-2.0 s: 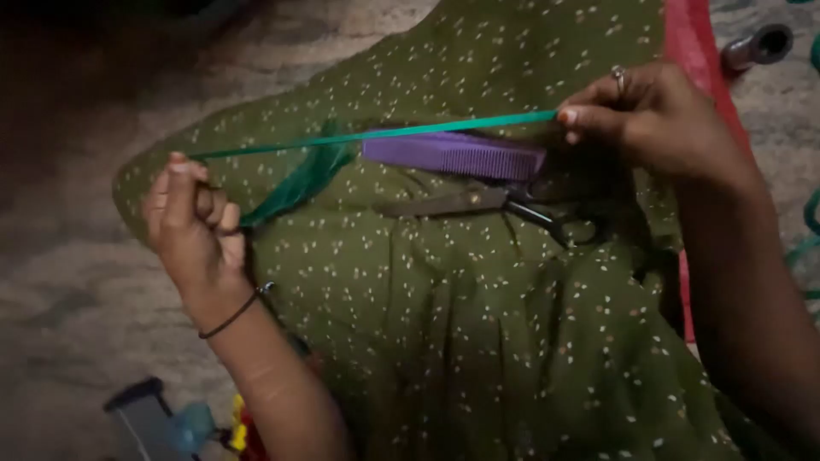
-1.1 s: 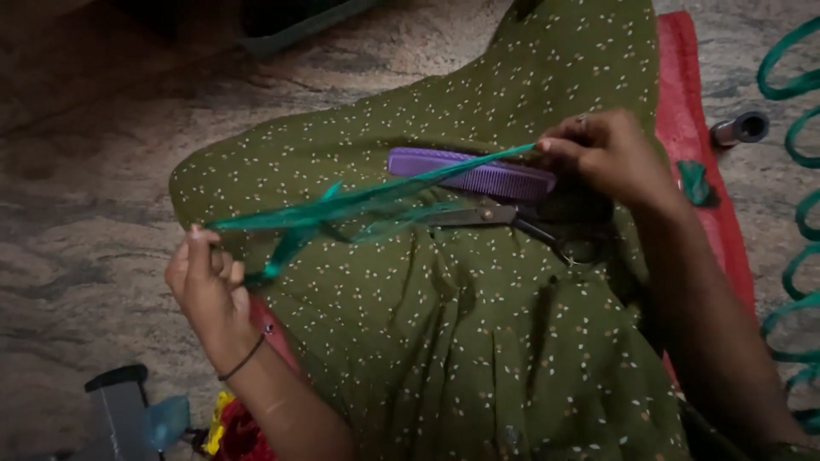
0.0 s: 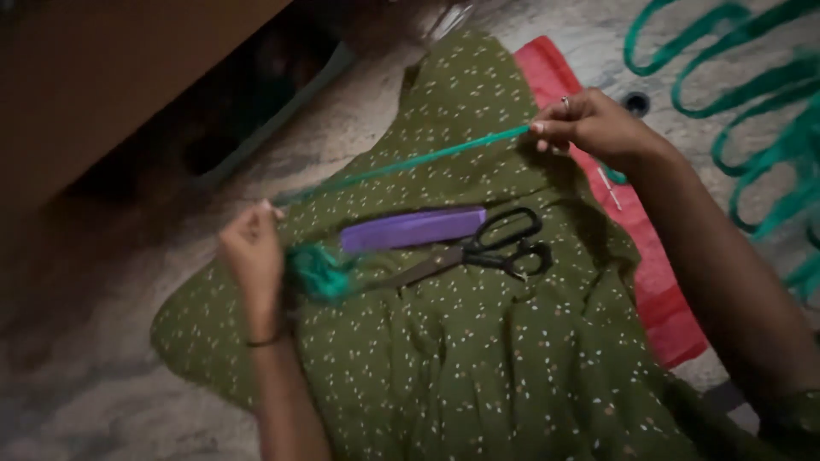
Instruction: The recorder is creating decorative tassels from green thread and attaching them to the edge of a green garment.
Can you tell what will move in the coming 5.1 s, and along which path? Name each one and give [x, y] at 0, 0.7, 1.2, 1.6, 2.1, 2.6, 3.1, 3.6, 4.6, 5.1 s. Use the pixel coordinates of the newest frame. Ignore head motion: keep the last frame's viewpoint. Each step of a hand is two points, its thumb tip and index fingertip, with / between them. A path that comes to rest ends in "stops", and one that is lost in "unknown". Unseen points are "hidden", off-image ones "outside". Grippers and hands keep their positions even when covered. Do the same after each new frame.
green thread bundle: [352, 179] [385, 184] [385, 185] [383, 181] [375, 182] [362, 172] stops
left hand: [265, 204]/[275, 216] [304, 217]/[309, 222] [302, 216]/[310, 224] [306, 215]/[314, 225] [300, 210]/[312, 220] [290, 187]/[304, 202] [272, 189]/[290, 202] [273, 190]/[288, 205] [270, 200]/[286, 211] [272, 204]/[285, 214]
right hand: [535, 129]/[529, 132] [556, 111]/[561, 115] [551, 90]/[561, 114] [536, 82]/[545, 102] [469, 165]/[464, 166] [392, 178]/[396, 171] [419, 163]/[419, 165] [437, 153]/[437, 156] [458, 132]/[453, 140] [475, 131]/[470, 137]

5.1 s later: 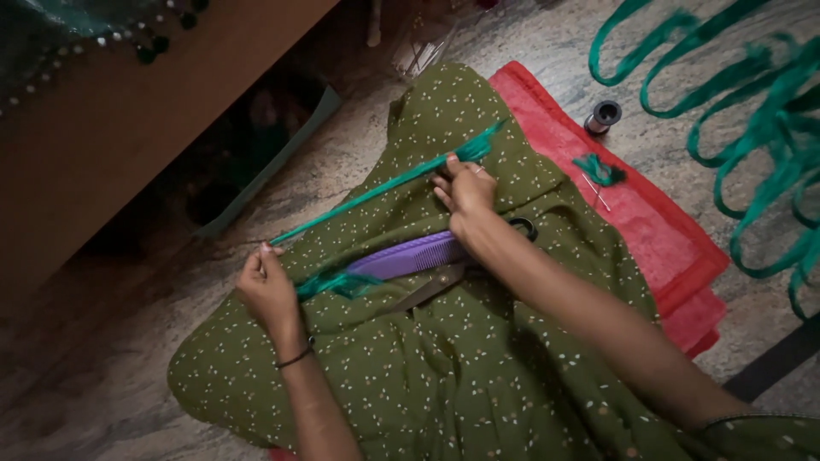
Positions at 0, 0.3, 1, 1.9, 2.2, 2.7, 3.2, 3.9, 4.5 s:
green thread bundle: [343, 209] [342, 210] [336, 218] [322, 229] [316, 232] [271, 192] [383, 191] [371, 208] [370, 213]
purple comb: [410, 255] [410, 255] [410, 255] [410, 255] [410, 255] [410, 255] [410, 255] [396, 240] [490, 157]
left hand: [264, 245]/[278, 253] [264, 245]/[278, 254] [260, 258]/[276, 263] [238, 270]/[256, 276] [238, 258]/[256, 263] [219, 195]/[246, 211] [303, 234]/[315, 244] [290, 256]/[304, 264] [298, 256]/[304, 264]
right hand: [451, 156]/[447, 161] [457, 153]/[452, 158] [453, 152]/[450, 159] [450, 151]/[447, 155] [448, 169]/[447, 166] [329, 190]/[333, 205] [518, 130]/[516, 127] [436, 229]/[415, 222] [537, 168]/[511, 148]

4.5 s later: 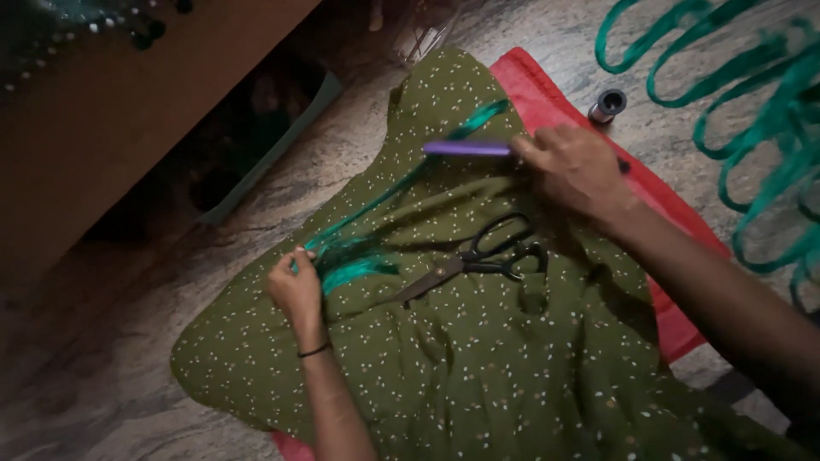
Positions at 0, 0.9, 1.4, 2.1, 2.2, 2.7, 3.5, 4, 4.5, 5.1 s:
green thread bundle: [372, 205] [385, 198] [394, 191] [389, 199] [387, 201] [384, 205] [357, 210] [326, 226] [328, 220] [327, 239]
purple comb: [493, 150] [475, 138] [518, 62] [508, 97] [530, 70] [504, 93] [555, 131] stops
left hand: [299, 247]/[306, 255] [331, 250]/[341, 260] [343, 249]/[355, 260] [321, 262]/[328, 268] [322, 265]/[326, 272] [318, 267]/[324, 274] [288, 260]/[307, 266] [244, 260]/[261, 265] [259, 273]/[268, 277] [259, 287]/[273, 291]
right hand: [541, 161]/[515, 140] [517, 152]/[496, 124] [528, 101]/[530, 87] [542, 112]/[538, 98] [548, 114]/[542, 99] [535, 116]/[534, 102] [441, 177]/[434, 179] [440, 117]/[434, 118] [441, 133]/[439, 137] [446, 140]/[451, 149]

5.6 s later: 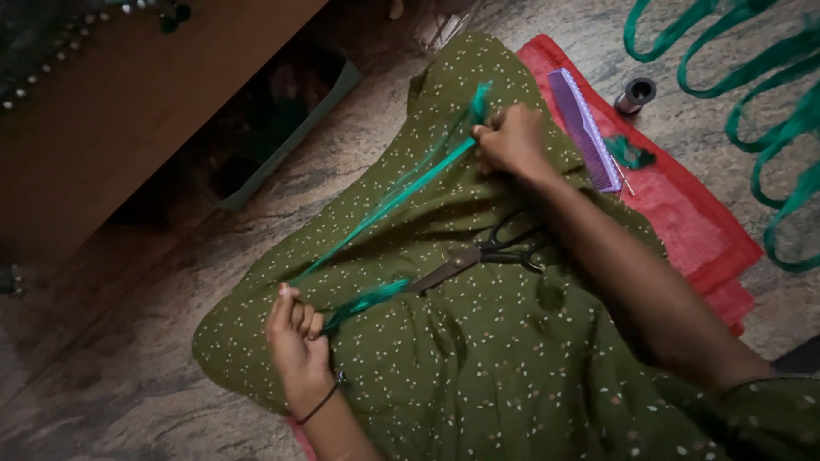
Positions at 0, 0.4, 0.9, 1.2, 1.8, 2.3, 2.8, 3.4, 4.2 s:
green thread bundle: [346, 241] [357, 239] [319, 227] [341, 230] [395, 219] [382, 222] [396, 202] [409, 202] [414, 192]
purple comb: [584, 131] [584, 131] [584, 131] [584, 131] [584, 131] [584, 131] [584, 131] [508, 123] [576, 87]
left hand: [281, 292]/[291, 297] [335, 246]/[352, 256] [230, 265]/[242, 273] [261, 269]/[273, 276] [468, 190]/[452, 160] [258, 177]/[279, 183] [275, 257]/[294, 256] [324, 272]/[327, 279] [329, 271]/[331, 283]
right hand: [476, 127]/[481, 140] [356, 245]/[325, 203] [503, 162]/[497, 165] [516, 148]/[513, 153] [465, 189]/[457, 186] [464, 205]/[440, 214] [578, 107]/[592, 91] [560, 147]/[529, 124] [581, 105]/[587, 96]

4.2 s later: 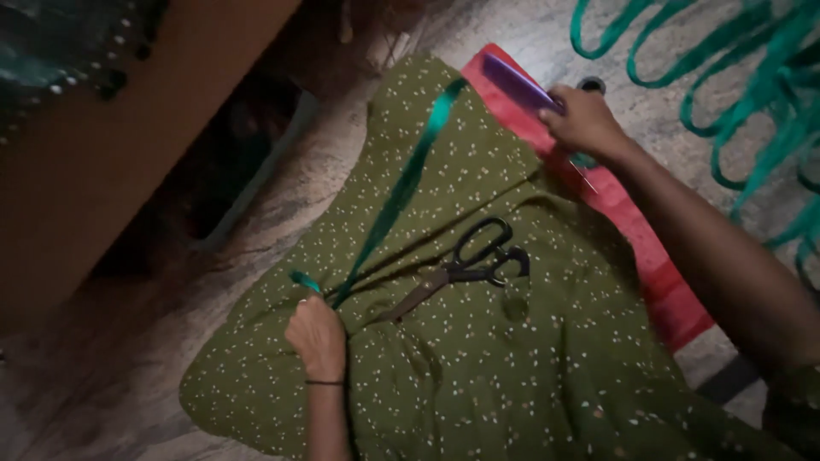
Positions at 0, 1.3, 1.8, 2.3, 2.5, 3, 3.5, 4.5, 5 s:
green thread bundle: [391, 211] [374, 240] [368, 227] [364, 228] [363, 230] [364, 225] [363, 224] [353, 224] [349, 226]
purple comb: [532, 92] [533, 160] stops
left hand: [315, 303]/[319, 314] [250, 298]/[259, 301] [253, 282]/[263, 281] [248, 288]/[263, 285] [243, 295]/[259, 289] [231, 301]/[251, 288] [230, 301]/[246, 289] [208, 321]/[203, 317] [198, 336]/[194, 323]
right hand: [540, 107]/[546, 97] [481, 122]/[483, 126] [485, 87]/[492, 91] [470, 77]/[490, 86] [463, 76]/[487, 85] [484, 99]/[485, 99] [451, 115]/[448, 95] [462, 103]/[459, 105] [465, 99]/[463, 104]

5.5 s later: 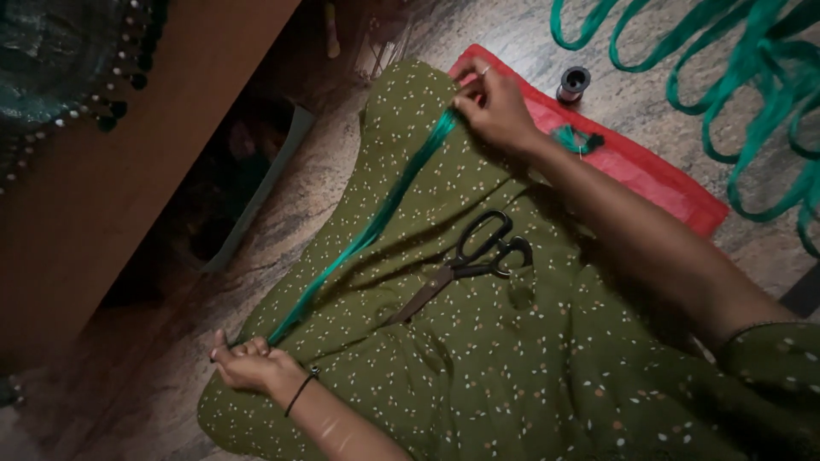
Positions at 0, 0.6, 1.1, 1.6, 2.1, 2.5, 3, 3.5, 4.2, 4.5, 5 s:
green thread bundle: [359, 243] [356, 244] [351, 249] [347, 249] [354, 249] [328, 295] [388, 221] [391, 214] [398, 215] [413, 205] [387, 232]
purple comb: [538, 167] [538, 167] [538, 167] [538, 167] [538, 167] [538, 167] [538, 167] [522, 147] [429, 178] [483, 142] [458, 169]
left hand: [210, 352]/[216, 332] [210, 352]/[215, 334] [206, 350]/[207, 344] [199, 365]/[196, 348] [206, 343]/[218, 319] [140, 329]/[143, 315] [278, 297]/[280, 290] [286, 290]/[298, 277] [335, 269]/[338, 273] [342, 273]/[340, 278] [297, 300]/[300, 308]
right hand: [459, 96]/[462, 78] [453, 109]/[434, 106] [452, 116]/[455, 107] [458, 108]/[463, 99] [425, 89]/[416, 76] [344, 294]/[345, 303] [492, 75]/[494, 65] [533, 138]/[547, 130] [466, 132]/[464, 127] [513, 92]/[518, 86] [476, 143]/[468, 138]

